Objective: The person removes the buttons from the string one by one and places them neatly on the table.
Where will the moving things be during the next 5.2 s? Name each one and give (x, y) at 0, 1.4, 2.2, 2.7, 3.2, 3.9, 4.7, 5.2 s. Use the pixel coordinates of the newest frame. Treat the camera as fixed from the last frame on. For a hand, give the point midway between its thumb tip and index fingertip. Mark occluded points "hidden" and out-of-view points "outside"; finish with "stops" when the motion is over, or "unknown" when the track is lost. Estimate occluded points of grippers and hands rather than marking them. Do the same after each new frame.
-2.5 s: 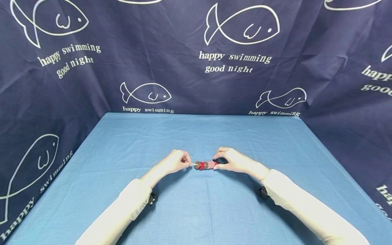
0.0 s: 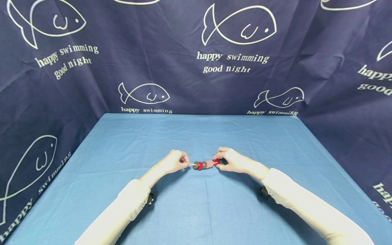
red button: (216, 162) (223, 162) (225, 162) (226, 162) (226, 162) (227, 162) stops
right hand: (219, 164) (227, 164) (229, 164) (230, 164) (230, 164) (231, 164) stops

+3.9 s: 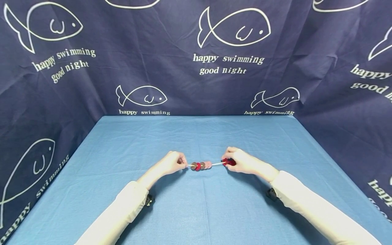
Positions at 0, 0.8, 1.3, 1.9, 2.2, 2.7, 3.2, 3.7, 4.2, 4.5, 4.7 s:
red button: (225, 162) (226, 162) (227, 161) (229, 160) (230, 160) (231, 160) (233, 160) (236, 160) (238, 160) stops
right hand: (228, 164) (230, 164) (231, 163) (232, 162) (232, 163) (234, 162) (236, 162) (239, 162) (242, 162) stops

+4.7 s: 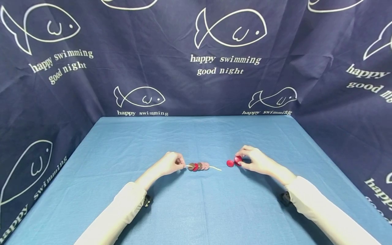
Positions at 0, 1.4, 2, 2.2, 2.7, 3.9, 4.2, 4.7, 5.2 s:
right hand: (242, 160) (248, 162) (250, 162) (249, 163) (250, 164) (247, 164) (247, 163) (248, 162) (245, 157)

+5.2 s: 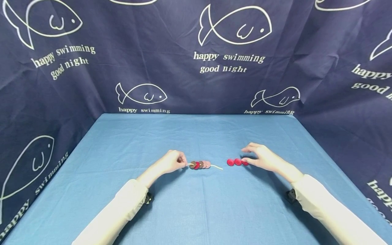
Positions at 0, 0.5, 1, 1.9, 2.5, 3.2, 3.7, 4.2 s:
right hand: (247, 156) (240, 156) (234, 156) (224, 156) (219, 157) (215, 159) (212, 161) (209, 165)

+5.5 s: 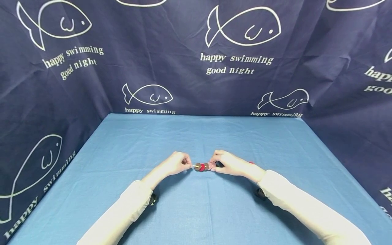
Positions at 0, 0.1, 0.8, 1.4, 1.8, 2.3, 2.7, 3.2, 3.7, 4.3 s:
pink button: (213, 166) (212, 166) (214, 164) (216, 163) (217, 164) (219, 164) (221, 164) (222, 163) (225, 163) (227, 163)
right hand: (215, 169) (215, 167) (217, 166) (219, 166) (220, 166) (222, 166) (223, 166) (225, 166) (228, 167) (230, 167)

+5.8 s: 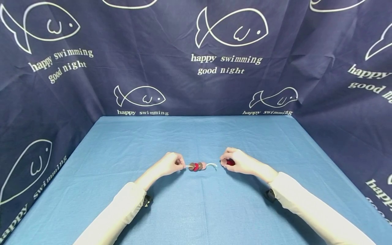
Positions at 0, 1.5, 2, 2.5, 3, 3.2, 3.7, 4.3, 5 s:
pink button: (224, 162) (226, 160) (228, 159) (231, 159) (233, 158) (235, 158) (237, 157) (240, 157) (245, 156)
right hand: (227, 164) (230, 161) (231, 161) (233, 160) (236, 159) (237, 159) (240, 159) (243, 157) (248, 158)

